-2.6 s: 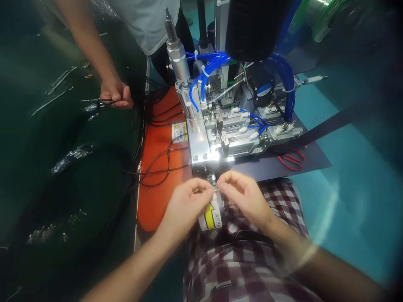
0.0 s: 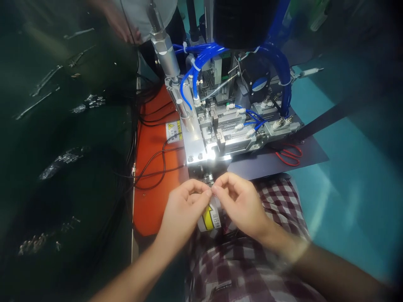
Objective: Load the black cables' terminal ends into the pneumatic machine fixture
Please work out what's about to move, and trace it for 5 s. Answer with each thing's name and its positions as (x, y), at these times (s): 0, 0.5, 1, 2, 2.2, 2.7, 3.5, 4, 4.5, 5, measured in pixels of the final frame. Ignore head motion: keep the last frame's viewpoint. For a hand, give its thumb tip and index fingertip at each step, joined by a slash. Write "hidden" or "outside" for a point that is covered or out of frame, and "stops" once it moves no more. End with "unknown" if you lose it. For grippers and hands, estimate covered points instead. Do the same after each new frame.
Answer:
black cable with stripped wire ends: (212, 190) (212, 189) (212, 188) (211, 177) stops
left hand: (213, 189)/(209, 197) (212, 188)/(208, 196) (207, 189)/(210, 192) (201, 184)/(210, 178) stops
right hand: (212, 187)/(216, 193) (215, 186)/(216, 194) (214, 183)/(219, 190) (213, 173)/(217, 179) stops

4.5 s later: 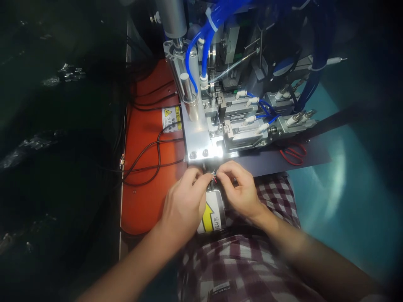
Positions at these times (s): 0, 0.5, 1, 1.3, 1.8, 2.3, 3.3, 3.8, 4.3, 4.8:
left hand: (202, 184)/(212, 177) (201, 184)/(213, 177) (200, 186)/(212, 177) (200, 186)/(213, 178) (197, 184)/(210, 177) stops

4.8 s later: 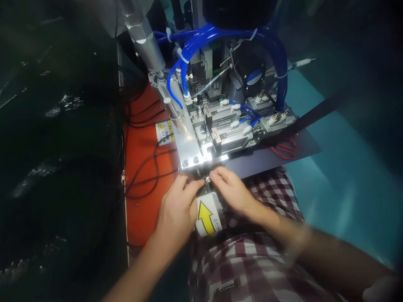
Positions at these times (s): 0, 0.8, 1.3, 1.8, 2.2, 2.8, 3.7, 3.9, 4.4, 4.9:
right hand: (212, 172)/(218, 185) (211, 172)/(216, 184) (213, 170)/(216, 182) (212, 177)/(216, 184) stops

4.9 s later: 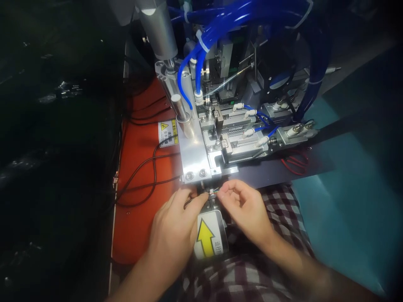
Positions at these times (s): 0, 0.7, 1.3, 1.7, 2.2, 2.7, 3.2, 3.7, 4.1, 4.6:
right hand: (218, 192)/(221, 197) (218, 191)/(220, 198) (219, 191)/(219, 197) (220, 191)/(220, 198) (218, 188)/(222, 198) (216, 189)/(221, 195) (219, 183)/(221, 197) (219, 182)/(224, 195) (216, 185)/(222, 195) (222, 181)/(223, 196)

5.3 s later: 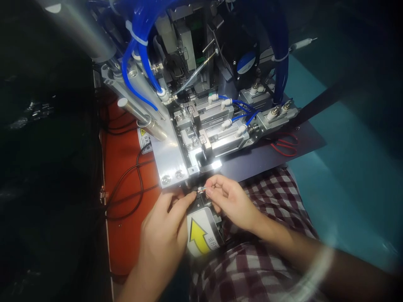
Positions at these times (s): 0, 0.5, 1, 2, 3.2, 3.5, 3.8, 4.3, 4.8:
black cable with stripped wire ends: (201, 190) (200, 191) (197, 194) (204, 213) (204, 216) (206, 216) (205, 223) (207, 219) (206, 219)
left hand: (181, 207)/(194, 195) (181, 207)/(195, 196) (180, 211)/(189, 200) (203, 217)/(202, 218) (204, 217)/(205, 216) (205, 218)/(203, 220) (205, 220)/(203, 228) (206, 219)/(205, 231) (208, 220)/(207, 233)
right hand: (205, 190)/(207, 193) (205, 188)/(207, 195) (200, 190)/(208, 200) (204, 213)/(209, 218) (214, 221)/(214, 225) (207, 224)/(212, 234) (208, 228)/(213, 234) (210, 219)/(214, 224) (209, 222)/(214, 226)

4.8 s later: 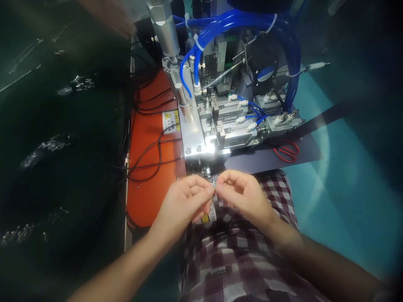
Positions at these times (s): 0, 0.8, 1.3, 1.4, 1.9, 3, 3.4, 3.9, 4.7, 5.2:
black cable with stripped wire ends: (213, 186) (214, 187) (212, 187) (213, 186) (211, 185) (210, 171) stops
left hand: (215, 187)/(212, 197) (216, 188)/(211, 198) (214, 186)/(210, 196) (215, 187)/(211, 195) (211, 184)/(208, 190) (197, 180)/(208, 173) stops
right hand: (215, 188)/(219, 191) (215, 186)/(221, 195) (214, 187)/(217, 192) (215, 186)/(217, 192) (213, 184)/(217, 190) (210, 171)/(214, 175) (209, 170)/(214, 174) stops

